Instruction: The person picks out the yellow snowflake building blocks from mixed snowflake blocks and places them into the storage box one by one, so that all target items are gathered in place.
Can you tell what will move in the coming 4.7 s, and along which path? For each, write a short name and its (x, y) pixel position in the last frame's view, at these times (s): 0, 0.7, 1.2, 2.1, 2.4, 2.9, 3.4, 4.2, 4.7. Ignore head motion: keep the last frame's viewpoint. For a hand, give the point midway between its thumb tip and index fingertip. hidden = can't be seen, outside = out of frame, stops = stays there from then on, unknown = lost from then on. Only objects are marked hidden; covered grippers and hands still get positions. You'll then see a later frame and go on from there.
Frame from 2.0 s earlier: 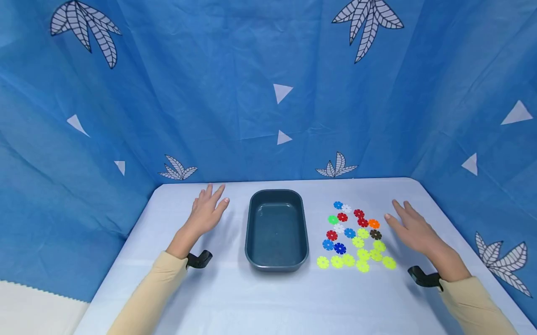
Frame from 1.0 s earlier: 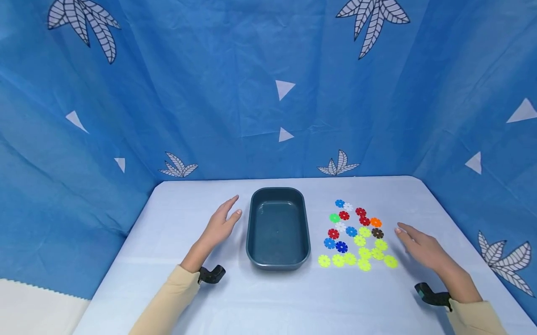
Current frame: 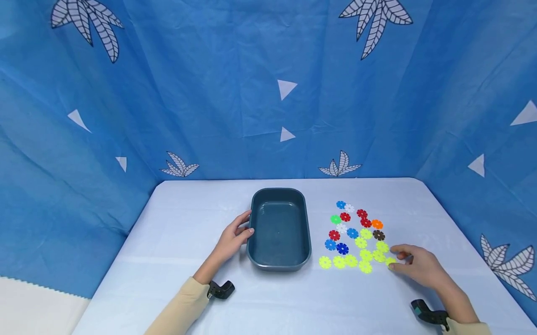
yellow snowflake block: (392, 263) (392, 263) (392, 262) (384, 247) (372, 235) (347, 217) (305, 206) (264, 217) (264, 220)
right hand: (394, 261) (394, 264) (393, 265) (388, 247) (375, 234) (348, 214) (306, 203) (264, 215) (264, 218)

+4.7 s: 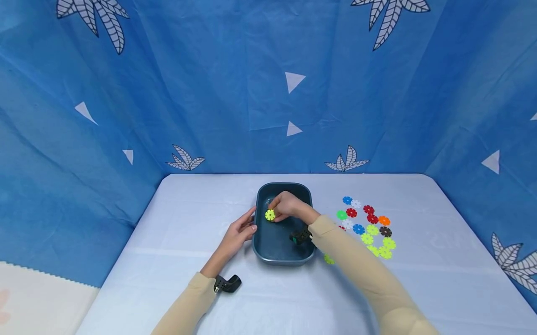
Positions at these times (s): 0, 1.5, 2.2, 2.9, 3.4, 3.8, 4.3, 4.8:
right hand: (270, 213) (272, 204) (273, 203) (283, 191) (324, 182) (361, 197) (390, 219) (398, 235)

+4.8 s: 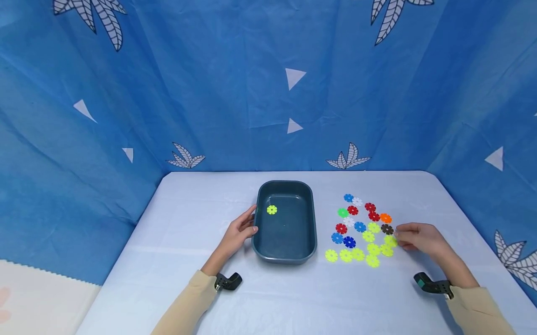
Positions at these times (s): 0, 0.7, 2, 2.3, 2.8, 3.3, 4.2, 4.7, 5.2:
yellow snowflake block: (390, 241) (390, 241) (390, 234) (388, 233) (384, 232) (373, 225) (319, 195) (291, 193) (272, 205)
right hand: (400, 233) (395, 245) (392, 232) (390, 231) (388, 229) (376, 222) (318, 191) (290, 188) (271, 201)

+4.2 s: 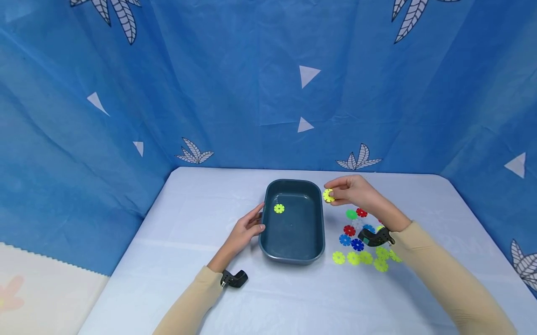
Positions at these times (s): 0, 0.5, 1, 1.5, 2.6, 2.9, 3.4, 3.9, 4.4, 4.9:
yellow snowflake block: (329, 195) (300, 192) (281, 204) (278, 212) (280, 218) stops
right hand: (328, 191) (299, 188) (279, 200) (276, 209) (279, 216) stops

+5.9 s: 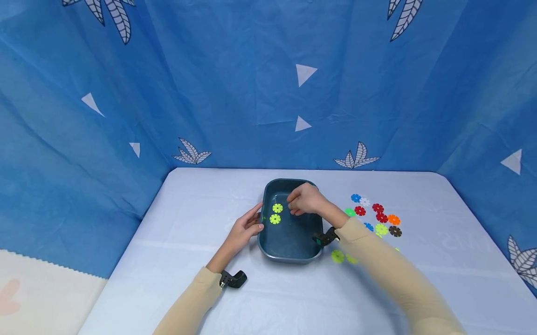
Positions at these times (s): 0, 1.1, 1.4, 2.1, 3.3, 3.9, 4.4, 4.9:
right hand: (288, 204) (382, 218) (400, 228) (406, 244) (395, 256) (399, 250) (398, 248) unknown

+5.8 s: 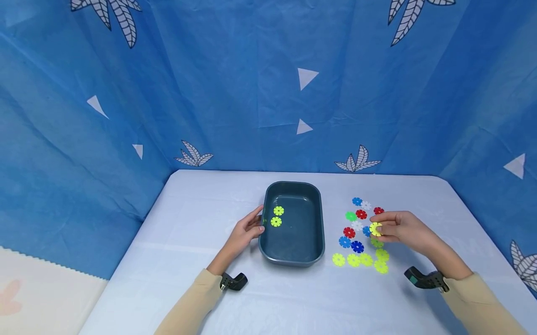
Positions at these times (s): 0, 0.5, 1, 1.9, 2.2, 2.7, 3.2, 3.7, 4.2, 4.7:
yellow snowflake block: (376, 229) (347, 217) (315, 213) (284, 219) (279, 220) (276, 227) (275, 231) stops
right hand: (375, 227) (345, 214) (313, 211) (281, 217) (277, 218) (274, 226) stops

